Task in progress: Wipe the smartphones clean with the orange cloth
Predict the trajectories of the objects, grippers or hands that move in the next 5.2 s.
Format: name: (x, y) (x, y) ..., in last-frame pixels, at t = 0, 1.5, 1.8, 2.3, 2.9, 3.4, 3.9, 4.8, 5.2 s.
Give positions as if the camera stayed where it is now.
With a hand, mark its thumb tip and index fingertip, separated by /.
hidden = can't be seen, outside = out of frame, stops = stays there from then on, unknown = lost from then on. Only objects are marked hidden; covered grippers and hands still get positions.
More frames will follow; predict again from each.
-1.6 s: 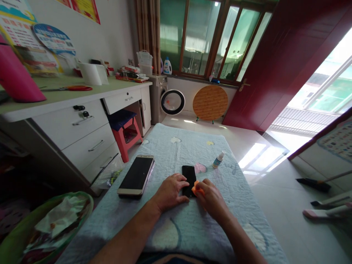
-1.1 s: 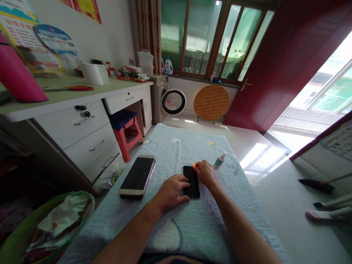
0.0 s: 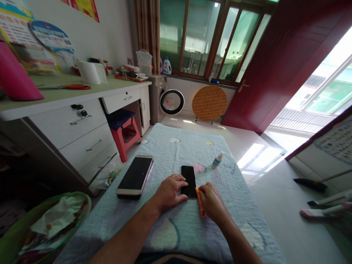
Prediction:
orange cloth: (200, 202) (185, 163) (181, 164) (194, 164) (179, 169) (178, 189) (180, 167) (192, 163) (196, 167)
left hand: (186, 199)/(189, 186) (187, 198)/(190, 200) (187, 198)/(190, 199) (187, 198)/(190, 198) (198, 223)/(198, 205) (196, 223)/(199, 207) (196, 218)/(198, 207) (189, 198)/(193, 199) (189, 196)/(193, 198)
right hand: (201, 190)/(198, 196) (186, 164)/(183, 166) (183, 164)/(180, 166) (194, 164)/(192, 166) (179, 170)/(178, 174) (178, 192)/(178, 197) (180, 169)/(179, 173) (194, 164)/(190, 166) (197, 167)/(193, 170)

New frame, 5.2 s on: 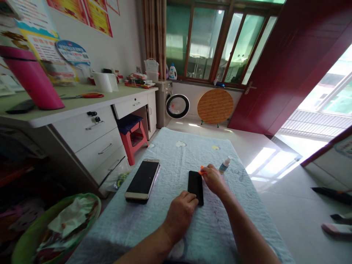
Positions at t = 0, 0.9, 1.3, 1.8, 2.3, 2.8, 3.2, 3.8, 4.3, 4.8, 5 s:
orange cloth: (202, 172) (189, 169) (196, 169) (189, 169) (199, 170) (204, 173) (205, 184) (205, 176) (206, 186) (208, 201) (208, 205)
left hand: (195, 202)/(200, 205) (196, 204)/(200, 205) (195, 205)/(200, 205) (196, 205)/(200, 205) (195, 204)/(200, 205) (195, 204)/(200, 205) (195, 204)/(200, 205) (190, 203)/(195, 198) stops
right hand: (203, 172)/(200, 175) (192, 169)/(189, 171) (199, 169)/(195, 171) (193, 169)/(188, 171) (201, 171)/(198, 173) (205, 174)/(201, 176) (206, 185)/(202, 186) (204, 177)/(201, 175) (206, 187)/(201, 186) (210, 204)/(202, 206) (211, 209)/(204, 213)

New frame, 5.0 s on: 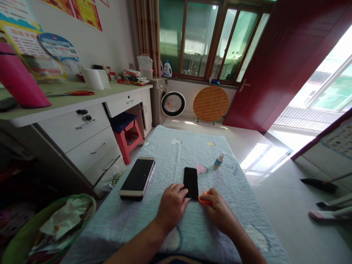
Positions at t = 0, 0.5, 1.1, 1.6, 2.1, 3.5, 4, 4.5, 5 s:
orange cloth: (203, 199) (200, 174) (203, 196) (196, 183) (193, 193) (191, 197) (186, 196) (190, 198) (190, 190)
left hand: (186, 199)/(189, 192) (188, 199)/(189, 192) (186, 198)/(189, 191) (183, 192)/(190, 188) (181, 192)/(190, 188) (178, 195)/(189, 190) (181, 193)/(189, 188) (178, 195)/(189, 189) (181, 192)/(190, 188)
right hand: (206, 203)/(199, 207) (201, 177)/(197, 178) (203, 197)/(197, 198) (198, 190)/(190, 189) (194, 197)/(189, 202) (194, 198)/(192, 201) (187, 195)/(183, 196) (187, 197)/(185, 199) (190, 192)/(187, 193)

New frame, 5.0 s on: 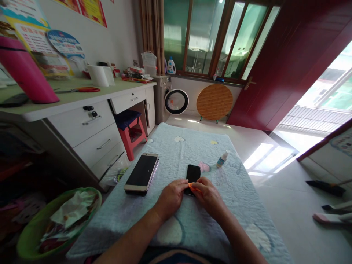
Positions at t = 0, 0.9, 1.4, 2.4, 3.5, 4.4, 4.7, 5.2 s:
orange cloth: (193, 187) (192, 194) (191, 194) (194, 170) (185, 169) (183, 187) (184, 169) (189, 166)
left hand: (183, 189)/(193, 185) (186, 193)/(191, 187) (186, 193)/(192, 187) (196, 207)/(204, 201) (199, 211)/(201, 203) stops
right hand: (193, 188)/(190, 190) (195, 193)/(193, 196) (194, 195)/(191, 198) (196, 171)/(194, 176) (186, 169)/(184, 172) (185, 184)/(182, 189) (186, 168)/(183, 172) (191, 167)/(189, 170)

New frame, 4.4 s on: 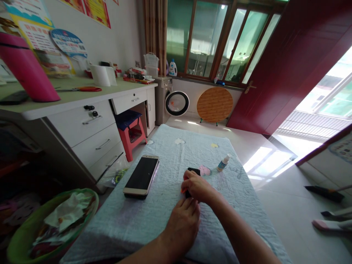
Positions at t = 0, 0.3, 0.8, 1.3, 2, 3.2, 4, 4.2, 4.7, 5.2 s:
orange cloth: (183, 191) (185, 173) (190, 170) (192, 193) (191, 167) (196, 199) (213, 197) stops
silver iPhone with black screen: (193, 183) (193, 186) (193, 186) (193, 183) (194, 184) (194, 183) (195, 184) (193, 182) (187, 179) (192, 188)
left hand: (198, 217)/(201, 207) (197, 214)/(202, 207) (197, 216)/(202, 206) (196, 217)/(204, 208) (197, 218)/(202, 207) (190, 209)/(195, 194) (202, 201)/(198, 190) (200, 198)/(198, 190) (184, 186)/(187, 171) (191, 196)/(186, 183)
right hand: (185, 188)/(182, 193) (187, 171)/(184, 175) (192, 170)/(190, 173) (196, 194)/(191, 199) (193, 168)/(192, 172) (200, 203)/(194, 207) (210, 189)/(207, 189) stops

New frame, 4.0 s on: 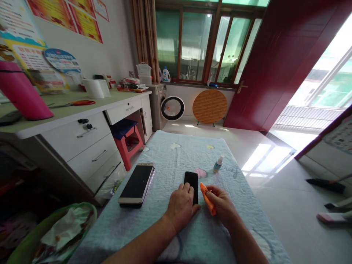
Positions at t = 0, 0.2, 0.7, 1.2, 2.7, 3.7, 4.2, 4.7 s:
orange cloth: (208, 199) (208, 199) (207, 199) (207, 199) (198, 193) (189, 194) (188, 175) (183, 175)
silver iPhone with black screen: (191, 188) (190, 186) (182, 184) (188, 191) stops
left hand: (199, 204)/(194, 193) (197, 201)/(195, 194) (180, 190)/(182, 176) (187, 200)/(182, 187) (188, 213)/(191, 204) (185, 210)/(185, 210) (182, 209)/(185, 212) (186, 210)/(189, 206)
right hand: (205, 191)/(203, 192) (205, 191)/(203, 191) (205, 191)/(202, 192) (205, 191)/(202, 192) (197, 192)/(193, 187) (190, 194)/(189, 200) (190, 175)/(188, 179) (184, 174)/(182, 177)

